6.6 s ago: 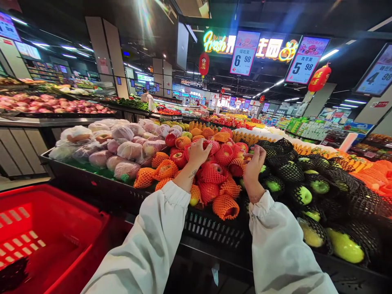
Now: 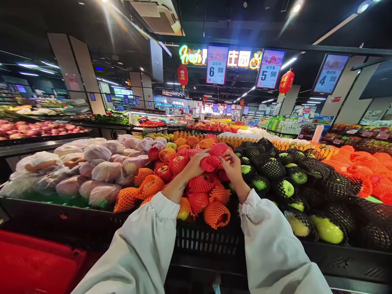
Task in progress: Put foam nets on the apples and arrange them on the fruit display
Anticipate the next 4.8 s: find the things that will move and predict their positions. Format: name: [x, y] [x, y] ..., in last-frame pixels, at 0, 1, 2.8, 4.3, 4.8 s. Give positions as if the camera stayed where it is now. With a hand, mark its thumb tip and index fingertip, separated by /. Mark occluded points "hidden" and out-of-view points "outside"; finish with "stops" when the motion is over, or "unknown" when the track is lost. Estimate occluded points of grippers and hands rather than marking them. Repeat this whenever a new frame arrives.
bunch of red foam nets: [216, 156] [215, 158] [237, 156] stops
red foam net: hidden hidden hidden [250, 148] [230, 155]
left hand: [212, 165]/[214, 161] [212, 164]/[214, 161] [208, 162]/[215, 151] [165, 153]/[163, 148] [161, 152]/[154, 143]

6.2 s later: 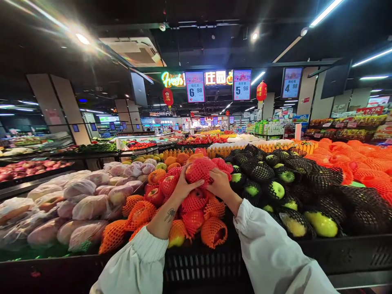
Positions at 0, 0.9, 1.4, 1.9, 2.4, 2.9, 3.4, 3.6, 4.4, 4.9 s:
red foam net: [201, 171] [186, 170] [191, 170] [195, 170] [200, 171] [200, 173] [209, 170] [209, 169] [199, 180] [197, 184]
red apple: [196, 172] [188, 172] [193, 172] [196, 172] [200, 173] [201, 174] [210, 171] [209, 170] [200, 181] [199, 185]
right hand: [205, 182]/[203, 179] [194, 187]/[191, 177] [198, 180]/[199, 172] [201, 183]/[201, 163] [201, 185]/[205, 162] [200, 184]/[202, 162] [202, 180]/[217, 155] [202, 180]/[216, 156] [198, 196]/[198, 166] [196, 201]/[196, 168]

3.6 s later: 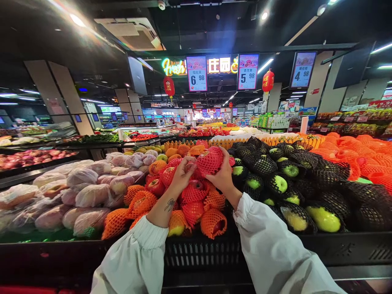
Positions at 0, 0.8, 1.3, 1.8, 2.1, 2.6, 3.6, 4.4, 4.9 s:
red foam net: [209, 161] [200, 172] [198, 175] [205, 170] [203, 171] [207, 164] [200, 166] [165, 153] [141, 159]
red apple: [209, 162] [200, 173] [198, 176] [205, 171] [203, 172] [207, 165] [200, 166] [164, 156] [143, 162]
left hand: [199, 165]/[195, 164] [191, 162]/[197, 156] [194, 161]/[193, 164] [196, 162]/[196, 164] [198, 164]/[196, 161] [196, 164]/[197, 163] [199, 169]/[198, 160] [173, 155]/[156, 156] [156, 161]/[129, 161]
right hand: [203, 172]/[218, 148] [198, 188]/[199, 157] [196, 193]/[196, 160] [199, 180]/[205, 155] [198, 180]/[205, 157] [201, 173]/[212, 153] [200, 180]/[202, 154] [213, 163]/[212, 151] [212, 163]/[213, 152]

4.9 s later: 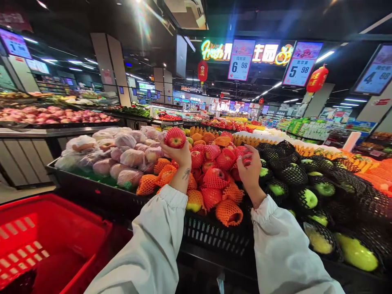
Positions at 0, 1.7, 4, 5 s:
red foam net: [175, 137] [193, 158] stops
red apple: [176, 140] [193, 158] stops
red-yellow apple: hidden hidden [160, 131] [216, 143]
left hand: [186, 142]/[165, 136] [184, 159]/[180, 154] [169, 135]/[168, 129] [210, 138]/[218, 138]
right hand: [240, 158]/[243, 147] [245, 155]/[244, 154] [248, 153]/[247, 150] [238, 154]/[241, 148]

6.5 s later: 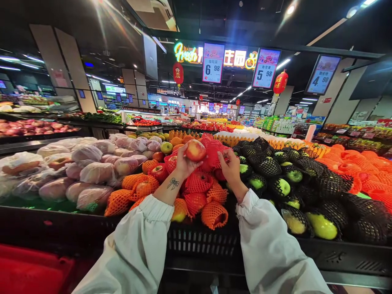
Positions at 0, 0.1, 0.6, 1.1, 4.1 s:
red-yellow apple: [195, 150] [197, 152] [189, 149] [197, 154] [207, 160]
red foam net: [225, 154] [223, 155] [225, 154] [225, 155] [214, 164]
left hand: [187, 143]/[198, 144] [189, 144]/[198, 144] [179, 141]/[194, 143] [189, 145]/[199, 145] [212, 166]/[210, 151]
right hand: [218, 152]/[221, 158] [217, 153]/[220, 159] [223, 151]/[225, 157] [217, 158]/[217, 159] [203, 169]/[207, 155]

